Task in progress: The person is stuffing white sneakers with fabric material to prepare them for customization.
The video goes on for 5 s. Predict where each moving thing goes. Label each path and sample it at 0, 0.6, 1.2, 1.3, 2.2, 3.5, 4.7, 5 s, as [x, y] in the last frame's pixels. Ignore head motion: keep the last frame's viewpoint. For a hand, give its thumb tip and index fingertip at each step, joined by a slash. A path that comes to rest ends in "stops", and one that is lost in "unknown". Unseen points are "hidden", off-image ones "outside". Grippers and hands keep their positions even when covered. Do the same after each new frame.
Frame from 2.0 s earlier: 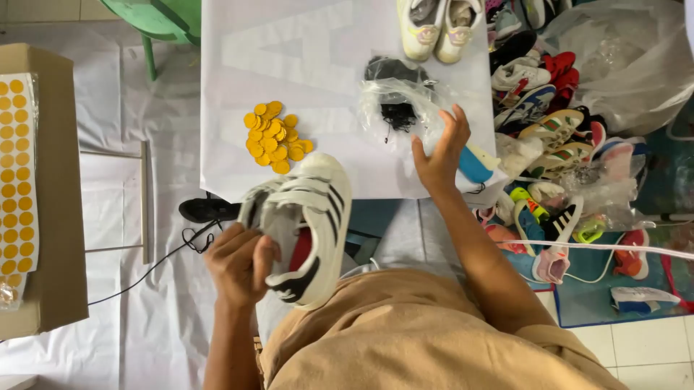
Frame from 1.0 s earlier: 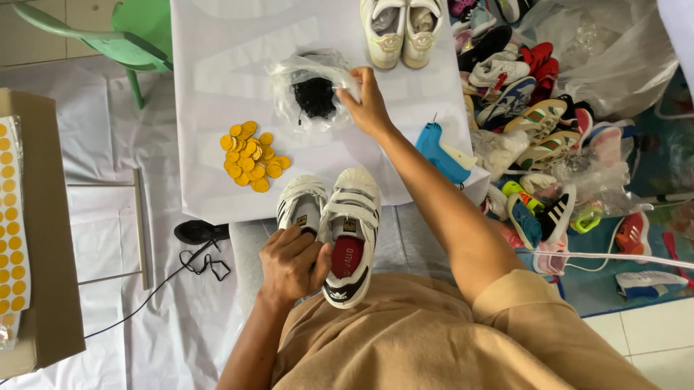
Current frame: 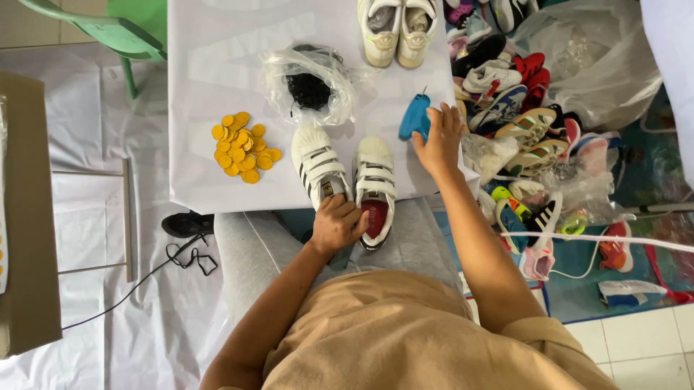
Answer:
white sneaker with black stripes and straps (left shoe): [323, 177] [317, 175] [325, 168] [326, 167] [324, 159] stops
white sneaker with black stripes and straps (right shoe): [374, 192] [369, 191] [368, 157] [369, 157] [369, 149] stops
left hand: [368, 212]/[357, 221] [364, 210]/[351, 222] [361, 209]/[355, 208] [363, 207]/[356, 207] [330, 151]/[328, 147] [317, 147]/[310, 155] [340, 153]/[333, 145] [331, 158]/[326, 150]
right hand: [417, 135]/[428, 112] [372, 209]/[385, 173] [386, 169]/[390, 147] [386, 169]/[390, 147] [343, 150]/[332, 143] [334, 152]/[333, 145] [337, 154]/[330, 142] [335, 149]/[335, 146]

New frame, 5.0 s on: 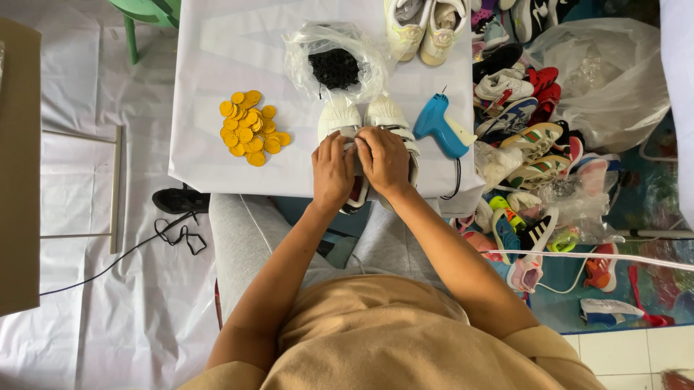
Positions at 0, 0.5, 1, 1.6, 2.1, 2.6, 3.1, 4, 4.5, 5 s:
left hand: [352, 149]/[348, 139] [351, 150]/[357, 138] [354, 154]/[348, 137] [320, 124]/[322, 116] [336, 131]/[327, 127] [350, 124]/[346, 126] [365, 127]/[366, 129] [358, 144]/[356, 124] [360, 143]/[369, 116] [356, 136]/[355, 121]
right hand: [358, 140]/[358, 137] [357, 138]/[362, 132] [380, 136]/[375, 130] [361, 139]/[364, 131] [361, 140]/[362, 133] [362, 139]/[361, 132] [364, 143]/[368, 132] [365, 143]/[359, 124] [365, 143]/[365, 121] [363, 143]/[369, 118]

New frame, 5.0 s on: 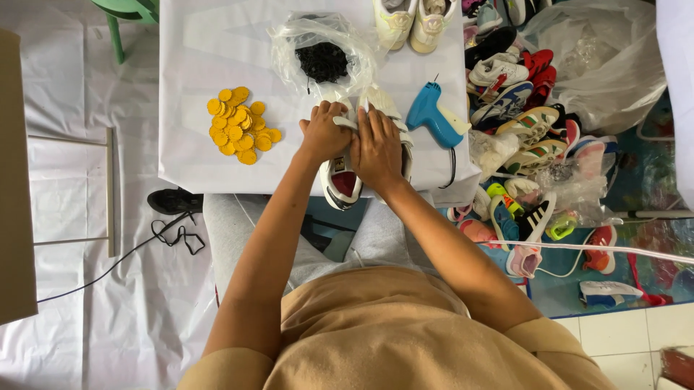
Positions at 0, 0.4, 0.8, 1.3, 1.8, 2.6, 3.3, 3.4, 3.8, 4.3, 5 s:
left hand: [348, 129]/[346, 113] [351, 130]/[343, 118] [352, 131]/[339, 121] [351, 130]/[338, 123] [348, 131]/[341, 121] [342, 134]/[330, 122] [320, 149]/[323, 142] [322, 150]/[321, 143] [327, 148]/[321, 143] [337, 134]/[333, 131] [339, 162]/[329, 128]
right hand: [354, 135]/[359, 109] [356, 135]/[358, 107] [357, 135]/[359, 106] [358, 137]/[358, 109] [356, 136]/[357, 112] [354, 133]/[354, 115] [356, 135]/[343, 127] [355, 135]/[344, 131] [353, 135]/[344, 127] [333, 148]/[342, 130] [340, 141]/[348, 132]

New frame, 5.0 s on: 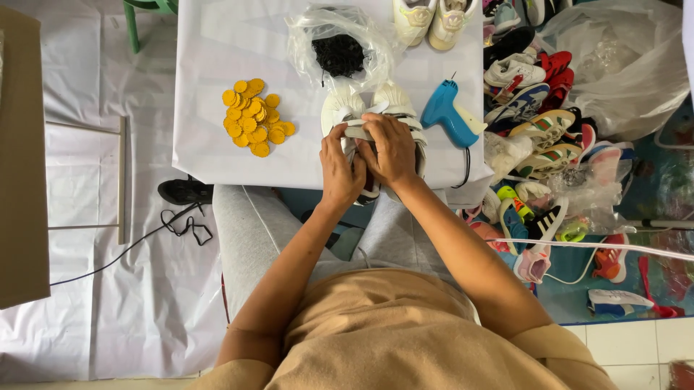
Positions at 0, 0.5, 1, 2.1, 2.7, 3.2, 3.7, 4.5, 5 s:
left hand: [353, 160]/[345, 125] [357, 157]/[358, 129] [351, 159]/[362, 140] [359, 153]/[341, 124] [348, 137]/[339, 115] [364, 120]/[361, 115] [365, 122]/[359, 119] [374, 147]/[362, 132] [378, 151]/[362, 133]
right hand: [356, 139]/[364, 130] [367, 138]/[365, 135] [387, 131]/[383, 119] [377, 133]/[374, 128] [377, 134]/[367, 130] [371, 130]/[365, 120] [360, 130]/[365, 125] [383, 127]/[390, 112] [398, 126]/[388, 118]

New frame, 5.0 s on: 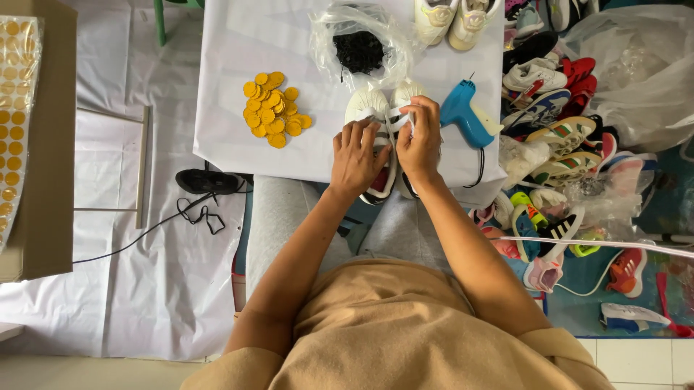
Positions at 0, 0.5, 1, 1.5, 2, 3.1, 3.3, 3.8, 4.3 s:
left hand: [391, 146]/[377, 127] [387, 144]/[378, 122] [374, 145]/[378, 120] [362, 142]/[364, 128] [361, 146]/[365, 127] [374, 143]/[372, 124] [369, 143]/[375, 116] [373, 147]/[372, 127] [380, 125]/[375, 124]
right hand: [412, 122]/[403, 113] [407, 112]/[408, 111] [412, 105]/[409, 112] [410, 107]/[410, 108] [377, 151]/[395, 117] [395, 147]/[396, 118] stops

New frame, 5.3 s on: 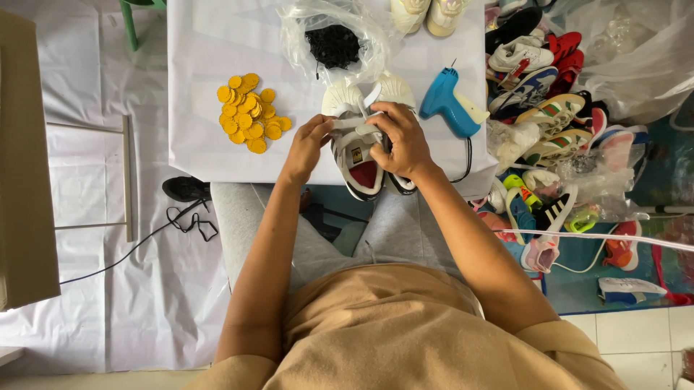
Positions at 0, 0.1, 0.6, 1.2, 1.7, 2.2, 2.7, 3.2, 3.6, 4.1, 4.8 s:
left hand: [332, 120]/[341, 126] [334, 115]/[342, 122] [355, 109]/[346, 110] [337, 114]/[324, 104] [347, 141]/[357, 139] [347, 138]/[349, 141] [342, 140]/[348, 140] [342, 144]/[349, 140] [341, 145]/[349, 140] [363, 151]/[355, 139] [359, 133]/[358, 122]
right hand: [376, 144]/[367, 126] [378, 144]/[368, 125] [378, 146]/[369, 101] [377, 142]/[372, 101] [399, 105]/[385, 105] [404, 106]/[387, 112] [384, 119]/[379, 106] [380, 111]/[384, 116] [379, 112]/[391, 104] [368, 125]/[382, 102] [375, 125]/[383, 107]

